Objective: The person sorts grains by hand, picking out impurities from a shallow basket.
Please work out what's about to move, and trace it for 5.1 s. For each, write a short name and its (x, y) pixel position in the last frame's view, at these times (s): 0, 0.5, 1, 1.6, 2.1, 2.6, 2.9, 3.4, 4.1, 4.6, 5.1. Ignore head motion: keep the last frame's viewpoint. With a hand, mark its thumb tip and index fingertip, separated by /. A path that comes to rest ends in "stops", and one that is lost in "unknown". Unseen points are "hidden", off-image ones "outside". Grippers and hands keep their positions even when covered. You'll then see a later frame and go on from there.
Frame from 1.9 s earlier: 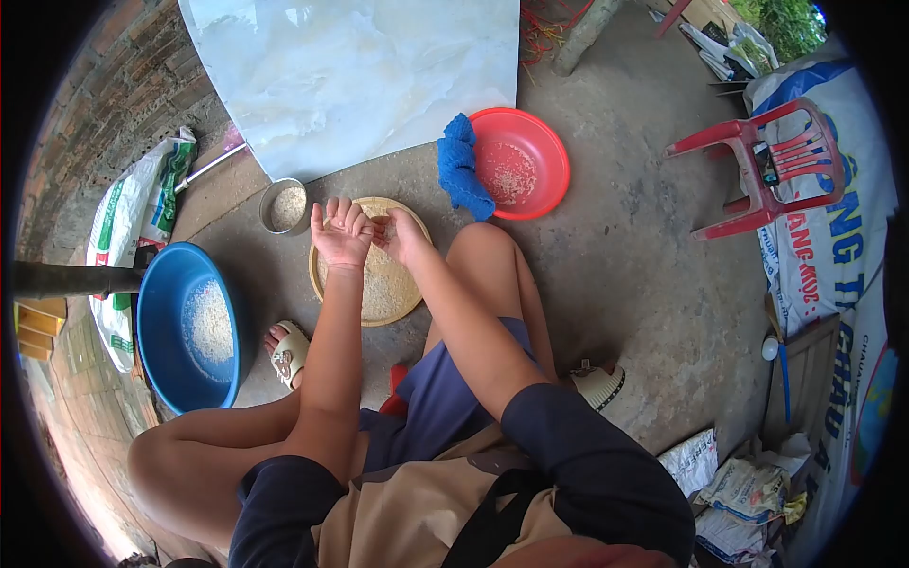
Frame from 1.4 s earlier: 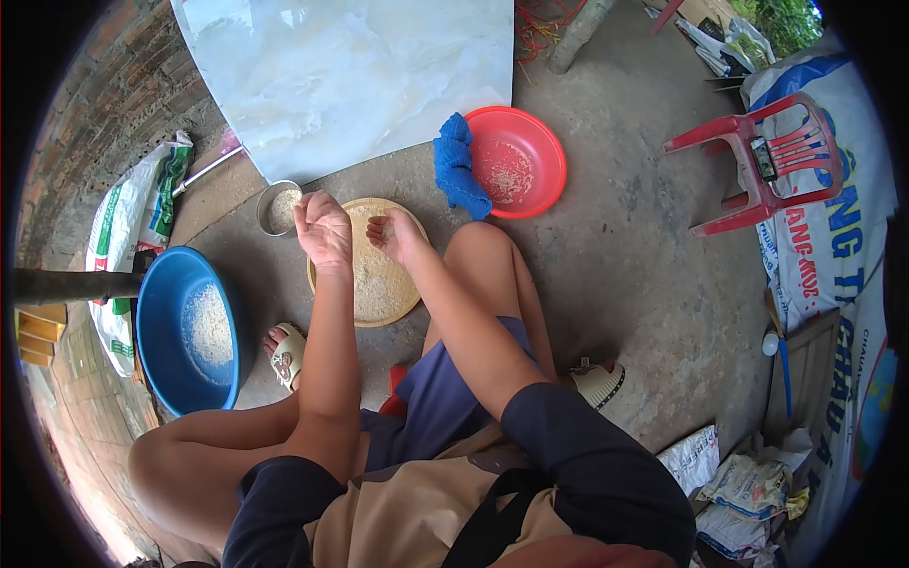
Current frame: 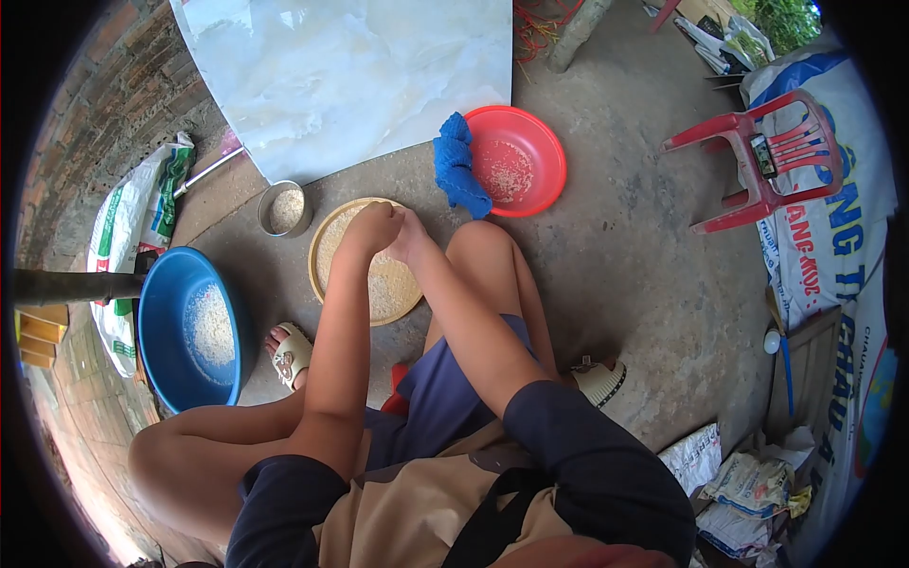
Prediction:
left hand: (400, 214)/(392, 219) (412, 142)/(416, 95) (379, 174)/(405, 107) (393, 183)/(410, 143) (329, 257)/(340, 231) (381, 252)/(375, 231) (391, 254)/(390, 244) (405, 259)/(407, 245) (392, 228)/(391, 226) (375, 220)/(390, 216) (363, 228)/(376, 228)
right hand: (384, 210)/(375, 209) (411, 205)/(421, 224) (421, 183)/(419, 188) (412, 177)/(402, 183) (388, 241)/(376, 247) (411, 243)/(395, 244) (419, 241)/(402, 243) (429, 230)/(417, 232) (413, 228)/(402, 224) (374, 223)/(376, 230) (344, 239)/(352, 240)

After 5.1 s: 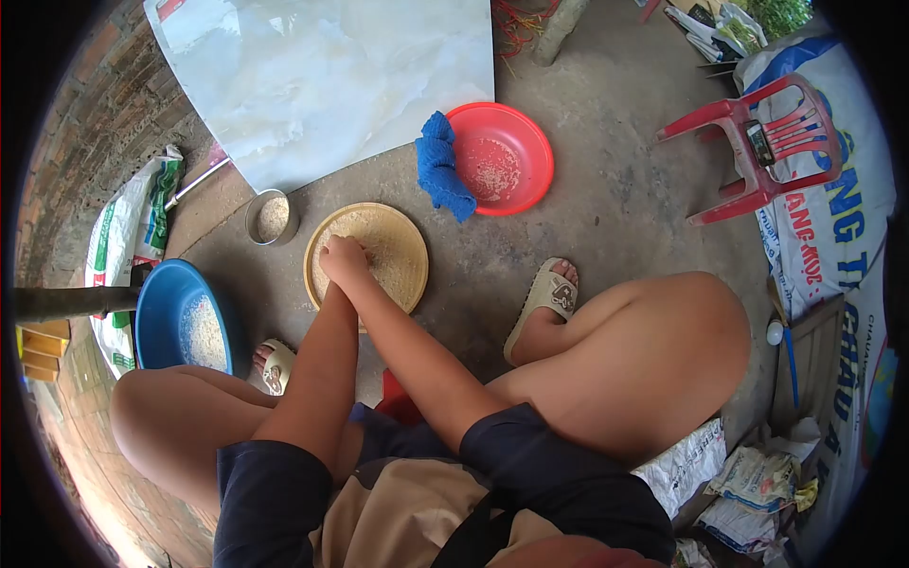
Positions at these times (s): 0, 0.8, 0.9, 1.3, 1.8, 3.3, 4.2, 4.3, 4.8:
left hand: (346, 234)/(359, 233) (334, 221)/(341, 227) (297, 199)/(308, 202) (277, 204)/(268, 204) (332, 230)/(343, 228) (323, 227)/(334, 218) (350, 225)/(364, 221) (354, 222)/(369, 220) (332, 224)/(341, 218)
right hand: (328, 245)/(336, 246) (386, 244)/(387, 246) (382, 247)/(384, 248) (363, 265)/(372, 256) (354, 270)/(356, 267) (365, 278)/(356, 260) (366, 225)/(365, 223) (358, 225)/(357, 218) (369, 275)/(372, 265)

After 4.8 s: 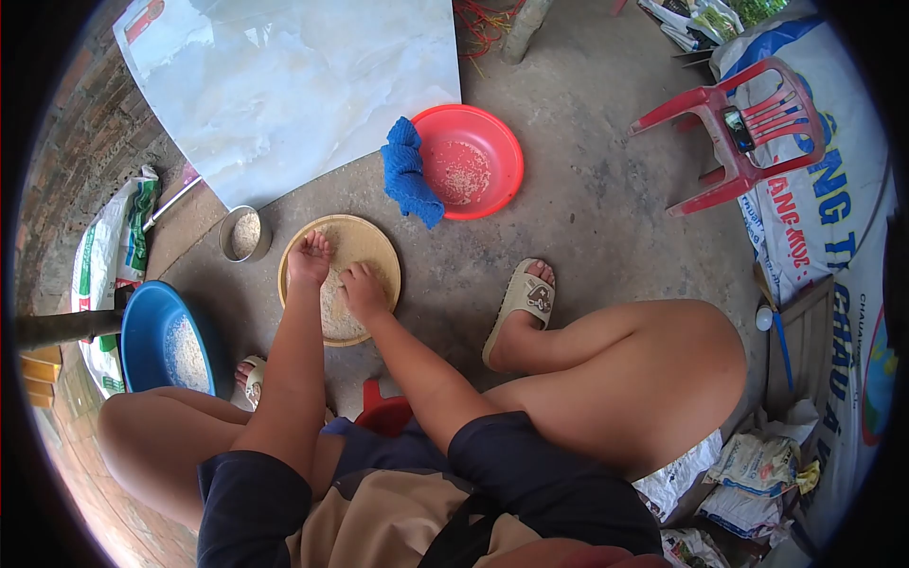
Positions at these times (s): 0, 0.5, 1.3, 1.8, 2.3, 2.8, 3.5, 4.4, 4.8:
left hand: (303, 237)/(311, 231) (321, 238)/(336, 234) (319, 244)/(331, 240) (309, 240)/(316, 233) (236, 200)/(236, 196) (295, 206)/(308, 202) (305, 240)/(319, 229) (295, 236)/(306, 224) (296, 246)/(307, 235)
right hand: (341, 288)/(343, 278) (321, 235)/(323, 235) (333, 249)/(330, 247) (351, 267)/(350, 249) (348, 276)/(348, 255) (344, 277)/(344, 272) (328, 272)/(331, 261) (331, 277)/(332, 256) (342, 272)/(341, 269)

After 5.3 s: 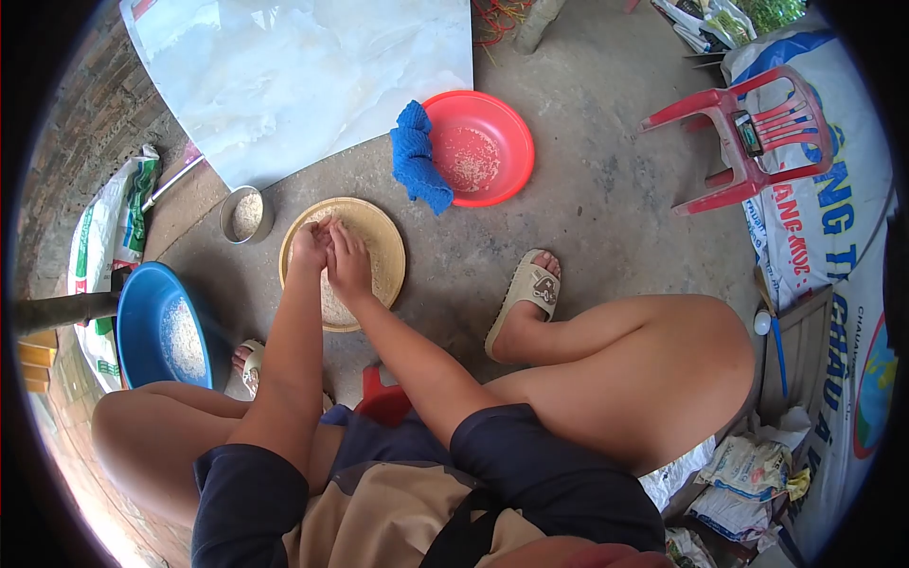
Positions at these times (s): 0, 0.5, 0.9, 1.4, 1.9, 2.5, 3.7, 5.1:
left hand: (313, 219)/(327, 213) (259, 181)/(236, 177) (307, 215)/(319, 213) (303, 230)/(317, 221) (286, 233)/(298, 221) (303, 230)/(318, 222) (311, 234)/(326, 226) (294, 245)/(308, 240)
right hand: (330, 250)/(334, 227) (339, 272)/(339, 260) (344, 269)/(343, 263) (323, 252)/(325, 240) (330, 273)/(327, 270) (316, 237)/(316, 232) (325, 235)/(322, 230) (336, 252)/(338, 251)

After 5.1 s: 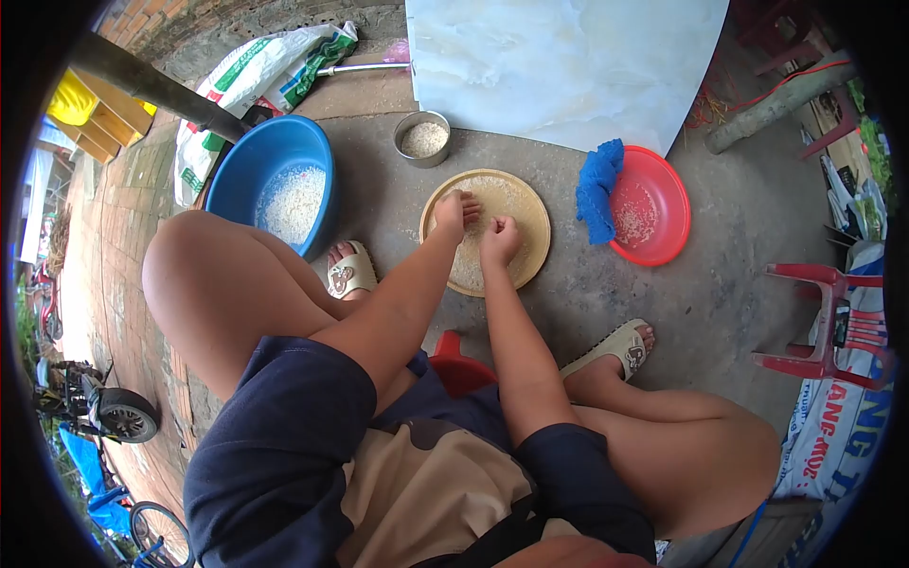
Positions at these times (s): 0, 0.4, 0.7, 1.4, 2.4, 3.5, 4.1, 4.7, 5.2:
round shallow yellow basket tray: (484, 233) (486, 232) (486, 230) (509, 233) (492, 228) stops
left hand: (459, 191)/(471, 194) (461, 185)/(462, 185) (436, 200)/(423, 199) (452, 197)/(442, 201) (437, 192)/(428, 195) (536, 226)/(542, 206) (557, 168)/(556, 167) (571, 108)/(584, 109) (529, 117)/(534, 118)
right hand: (490, 219)/(491, 220) (523, 206)/(531, 199) (549, 232)/(555, 236) (563, 231)/(566, 236) (548, 231)/(553, 235) (554, 235)/(559, 235) (581, 174)/(569, 168) (588, 89)/(591, 72) (536, 161)/(524, 149)

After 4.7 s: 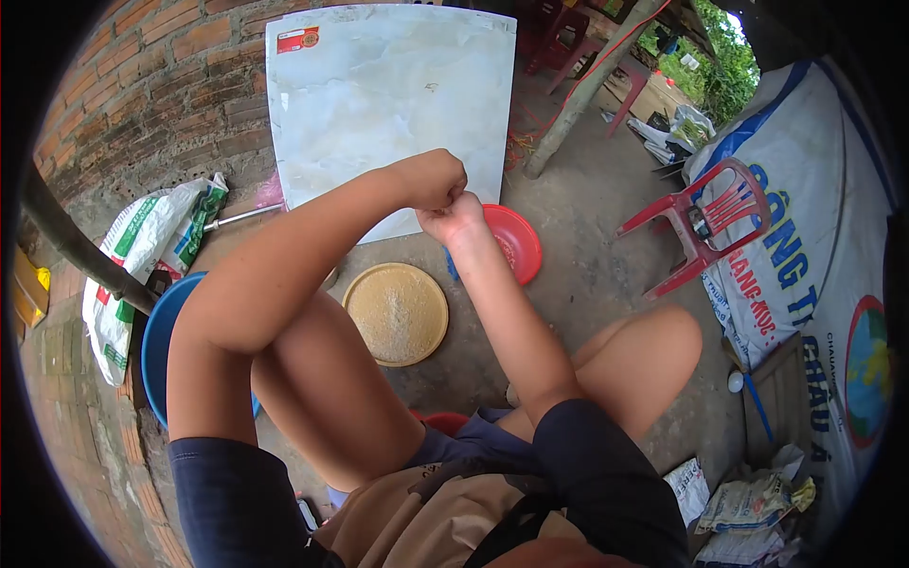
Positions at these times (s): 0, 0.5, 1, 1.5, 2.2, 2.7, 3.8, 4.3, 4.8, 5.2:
left hand: (442, 200)/(448, 198) (421, 215)/(421, 215) (401, 262)/(405, 255) (402, 287)/(403, 275) (397, 319)/(395, 318) (435, 302)/(434, 300) (401, 337)/(396, 328) (395, 324)/(392, 321) (420, 306)/(418, 301) (381, 321)/(374, 303)
right hand: (443, 184)/(443, 173) (421, 245)/(410, 240) (456, 269)/(445, 265) (456, 282)/(444, 277) (429, 298)/(416, 297) (428, 299)/(415, 298) (429, 302)/(419, 301) stops

